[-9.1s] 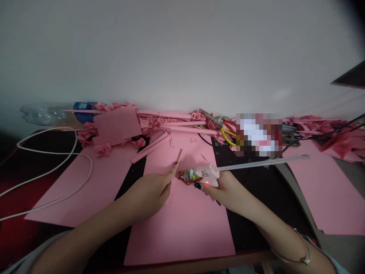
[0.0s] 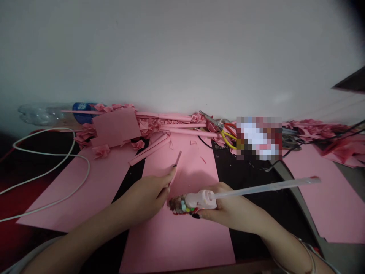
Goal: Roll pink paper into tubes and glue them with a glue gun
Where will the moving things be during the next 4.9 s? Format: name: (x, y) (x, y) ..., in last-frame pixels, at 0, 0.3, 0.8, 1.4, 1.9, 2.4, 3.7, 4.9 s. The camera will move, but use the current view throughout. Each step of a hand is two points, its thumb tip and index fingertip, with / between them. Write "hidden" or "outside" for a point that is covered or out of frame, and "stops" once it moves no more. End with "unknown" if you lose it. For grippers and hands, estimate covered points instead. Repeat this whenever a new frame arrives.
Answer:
pink hot glue gun: (198, 201) (202, 187) (203, 183) (203, 174) (206, 164) (219, 155) (228, 172) (228, 172)
narrow folded pink paper strip: (174, 172) (173, 175) (173, 174) (172, 176) (173, 176) (173, 174) (177, 174) (175, 182)
left hand: (166, 186)/(177, 166) (165, 187)/(176, 166) (165, 188)/(176, 166) (166, 188)/(176, 168) (165, 187)/(176, 166) (165, 188)/(176, 166) (175, 188)/(180, 172) (168, 220)/(171, 200)
right hand: (199, 211)/(204, 213) (200, 199)/(206, 204) (201, 190)/(201, 193) (202, 181)/(204, 183) (205, 172)/(210, 179) (218, 165)/(212, 154) (201, 179)/(191, 165) (181, 175)/(182, 159)

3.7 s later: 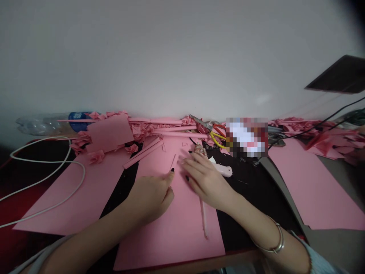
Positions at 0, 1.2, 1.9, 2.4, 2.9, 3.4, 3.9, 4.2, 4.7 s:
narrow folded pink paper strip: (169, 174) (167, 181) (166, 180) (167, 180) (167, 180) (166, 180) (165, 178) (165, 178) (159, 165)
left hand: (168, 186)/(173, 172) (161, 216)/(165, 199) (163, 189)/(157, 195) (164, 190)/(161, 190) (164, 189)/(159, 195) (164, 186)/(157, 196) (167, 185)/(159, 196) (168, 184)/(159, 193) (157, 168)/(146, 178)
right hand: (190, 176)/(181, 164) (172, 173)/(173, 159) (174, 173)/(173, 159) (175, 174)/(172, 159) (178, 173)/(173, 156) (179, 180)/(176, 160) (180, 193)/(177, 176) stops

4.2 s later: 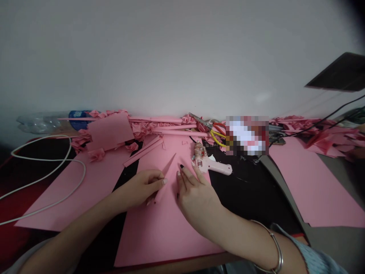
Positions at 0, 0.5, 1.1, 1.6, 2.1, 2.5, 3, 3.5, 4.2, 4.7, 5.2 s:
narrow folded pink paper strip: (165, 176) (159, 162) (162, 173) (166, 174) (167, 173) (163, 179) (162, 181) (165, 181) (181, 175) (181, 177) (181, 181)
left hand: (169, 182)/(159, 191) (157, 166)/(147, 176) (159, 172)/(150, 182) (160, 172)/(150, 182) (175, 185)/(175, 182) (175, 182)/(170, 186) (173, 183)/(165, 191) (171, 180)/(168, 191) (149, 154)/(155, 158) (168, 181)/(169, 168) (169, 181)/(167, 188)
right hand: (179, 191)/(176, 177) (179, 188)/(177, 177) (181, 169)/(182, 165) (185, 171)/(184, 173) (182, 173)/(187, 184) (175, 181)/(179, 192) (175, 182)/(178, 193) (179, 183)/(182, 195) (194, 180)/(196, 193) (192, 180)/(198, 191) (193, 180)/(200, 192)

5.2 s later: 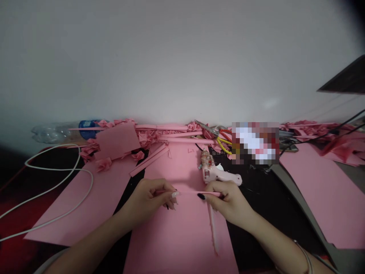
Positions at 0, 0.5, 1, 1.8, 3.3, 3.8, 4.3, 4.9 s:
narrow folded pink paper strip: (188, 193) (195, 188) (205, 207) (193, 199) (183, 178) (183, 176) (184, 175) (194, 185)
left hand: (176, 193)/(174, 200) (176, 188)/(177, 198) (189, 215)/(182, 231) (181, 211)/(171, 228) (158, 168)/(161, 180) (154, 163)/(162, 169) (156, 165)/(158, 162) (172, 182)/(167, 183)
right hand: (201, 193)/(209, 206) (210, 181)/(220, 193) (194, 208)/(209, 222) (213, 183)/(224, 205) (209, 183)/(216, 201) (212, 184)/(212, 203) (213, 183)/(218, 203) (212, 185)/(214, 202)

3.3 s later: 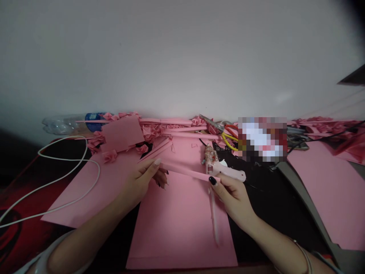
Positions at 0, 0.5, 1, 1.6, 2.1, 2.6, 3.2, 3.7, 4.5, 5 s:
narrow folded pink paper strip: (186, 172) (186, 171) (187, 170) (197, 179) (204, 202) (201, 209) (194, 184) (190, 186) (189, 194) (197, 174)
left hand: (161, 161)/(165, 174) (157, 156)/(165, 163) (160, 158)/(161, 156) (175, 176)/(170, 176) (188, 211)/(171, 222) (189, 213)/(183, 224) (178, 184)/(182, 188) (178, 187)/(182, 188) (183, 192)/(178, 197) (156, 158)/(159, 154)
right hand: (212, 179)/(219, 196) (215, 179)/(215, 198) (216, 178)/(220, 198) (215, 180)/(216, 197) (200, 202)/(210, 219) (197, 207)/(216, 220) (213, 182)/(214, 201) (202, 187)/(205, 195) (196, 194)/(201, 200) (211, 179)/(212, 188)

